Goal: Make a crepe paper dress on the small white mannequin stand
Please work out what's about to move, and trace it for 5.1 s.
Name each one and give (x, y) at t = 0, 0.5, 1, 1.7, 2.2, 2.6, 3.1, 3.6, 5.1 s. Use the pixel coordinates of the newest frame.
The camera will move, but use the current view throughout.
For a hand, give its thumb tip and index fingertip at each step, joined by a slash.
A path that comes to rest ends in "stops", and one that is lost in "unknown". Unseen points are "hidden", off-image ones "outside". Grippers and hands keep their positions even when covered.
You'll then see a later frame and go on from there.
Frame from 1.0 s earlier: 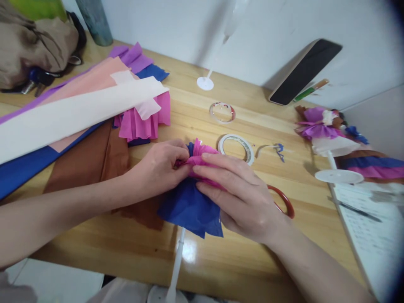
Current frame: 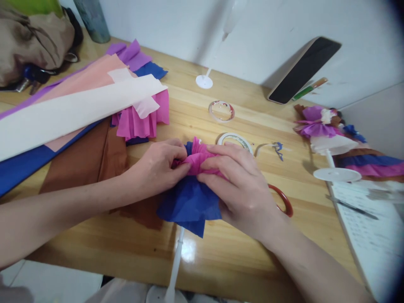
left hand: (193, 162)/(185, 174) (192, 166)/(184, 176) (190, 165)/(185, 172) (188, 167)/(182, 175) (183, 171)/(190, 187) (186, 173)/(197, 179) (185, 173)/(199, 183) (205, 219)/(207, 181) (184, 194)/(189, 183)
right hand: (206, 178)/(197, 183) (203, 184)/(200, 184) (204, 184)/(200, 186) (204, 190)/(198, 182) (205, 190)/(198, 182) (208, 192)/(197, 180) (206, 188)/(195, 181) (207, 189)/(192, 181) (207, 188)/(199, 140)

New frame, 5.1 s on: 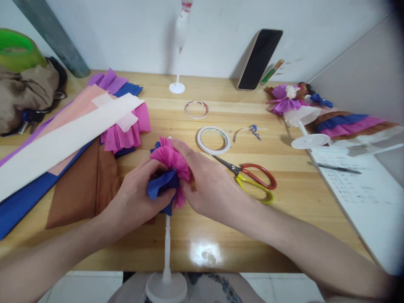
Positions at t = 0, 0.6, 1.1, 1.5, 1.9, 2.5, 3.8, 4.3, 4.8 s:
small white mannequin stand with pink and blue paper dress: (169, 183) (178, 186) (178, 186) (182, 180) (183, 181) (183, 183) (183, 184) (183, 184) (180, 175)
left hand: (169, 188)/(172, 178) (179, 187)/(181, 175) (180, 191)/(188, 180) (181, 200)/(191, 190) (179, 201)/(190, 190) (178, 192)/(189, 183) (180, 194)/(185, 188) (177, 195)/(184, 187) (183, 200)/(190, 185)
right hand: (186, 179)/(170, 140) (200, 178)/(175, 143) (194, 171)/(176, 151) (195, 168)/(177, 161) (190, 162)/(196, 172) (189, 163)/(190, 171) (198, 172)/(186, 172) (197, 172)/(186, 173) (196, 175)/(183, 176)

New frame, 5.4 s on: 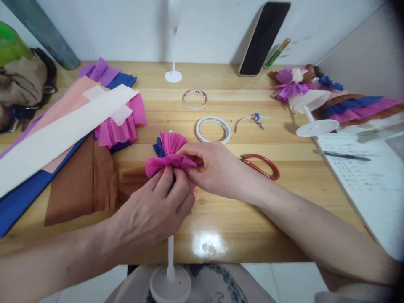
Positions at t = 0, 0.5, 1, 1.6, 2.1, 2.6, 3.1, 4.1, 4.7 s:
small white mannequin stand with pink and blue paper dress: (174, 168) (171, 171) (171, 171) (168, 174) (167, 185) (167, 182) (167, 182) (171, 181) (171, 180)
left hand: (187, 199)/(187, 184) (187, 208)/(186, 185) (190, 211)/(184, 186) (184, 216)/(184, 199) (153, 202)/(164, 194) (162, 183)/(170, 183) (165, 186)/(175, 169) (170, 183)/(174, 189) (170, 199)/(177, 205)
right hand: (189, 169)/(181, 173) (190, 171)/(178, 173) (185, 169)/(170, 169) (186, 171)/(167, 168) (190, 182)/(172, 189) (191, 169)/(167, 164) (186, 168)/(171, 178) (180, 187)/(186, 178) (188, 175)/(184, 182)

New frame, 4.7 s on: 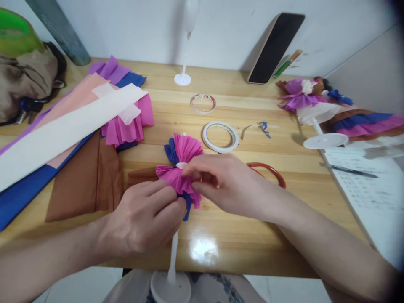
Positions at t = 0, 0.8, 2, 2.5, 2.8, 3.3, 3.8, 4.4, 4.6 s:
small white mannequin stand with pink and blue paper dress: (181, 185) (177, 186) (181, 190) (182, 188) (180, 186) (179, 186) (180, 138) (178, 146) (179, 149)
left hand: (177, 204)/(183, 211) (164, 178)/(174, 175) (164, 292)/(144, 277) (185, 179)/(175, 189) (184, 154)/(169, 175) (205, 163)/(194, 166) (198, 106)/(196, 119) (197, 124)/(190, 129) (195, 126)/(191, 129)
right hand: (195, 181)/(191, 188) (194, 177)/(181, 184) (208, 214)/(209, 226) (202, 197)/(204, 210) (201, 176)/(207, 188) (195, 165)/(198, 168) (191, 149)/(193, 116) (206, 155)/(191, 135) (198, 153)/(190, 127)

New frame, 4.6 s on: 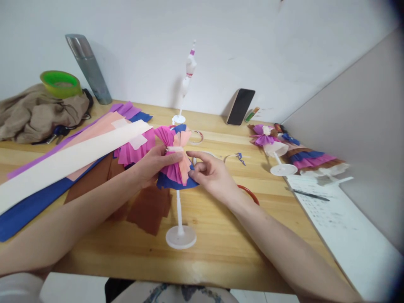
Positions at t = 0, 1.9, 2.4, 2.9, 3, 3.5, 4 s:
small white mannequin stand with pink and blue paper dress: (176, 168) (171, 194) (182, 199) stops
small brown crepe paper piece: (149, 209) (149, 209) (145, 181) (143, 162) (151, 172) stops
left hand: (188, 154)/(185, 155) (165, 192)/(171, 187) unknown
right hand: (189, 171)/(185, 154) (179, 191)/(165, 184) (179, 193)/(169, 194) (181, 188)/(174, 190) (182, 187)/(174, 190) (180, 214)/(179, 212) (183, 219)/(181, 223)

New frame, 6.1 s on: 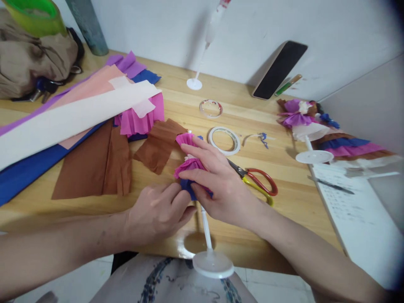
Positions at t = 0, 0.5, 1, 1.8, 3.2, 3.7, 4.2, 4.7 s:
small white mannequin stand with pink and blue paper dress: (193, 178) (194, 176) (192, 175) (192, 176) (195, 174) (200, 178) (200, 178) (204, 173)
small brown crepe paper piece: (159, 146) (159, 146) (159, 146) (159, 146) (159, 146) (151, 141) (143, 135) (136, 133)
left hand: (190, 201)/(181, 209) (186, 200)/(178, 208) (177, 192)/(174, 203) (179, 193)/(175, 207) (185, 201)/(179, 211) unknown
right hand: (198, 178)/(179, 178) (199, 184)/(190, 188) (196, 192)/(190, 197) (196, 194)/(189, 198) (209, 192)/(200, 192) (234, 162)/(226, 157) (236, 150)/(235, 144) (224, 156)/(214, 152)

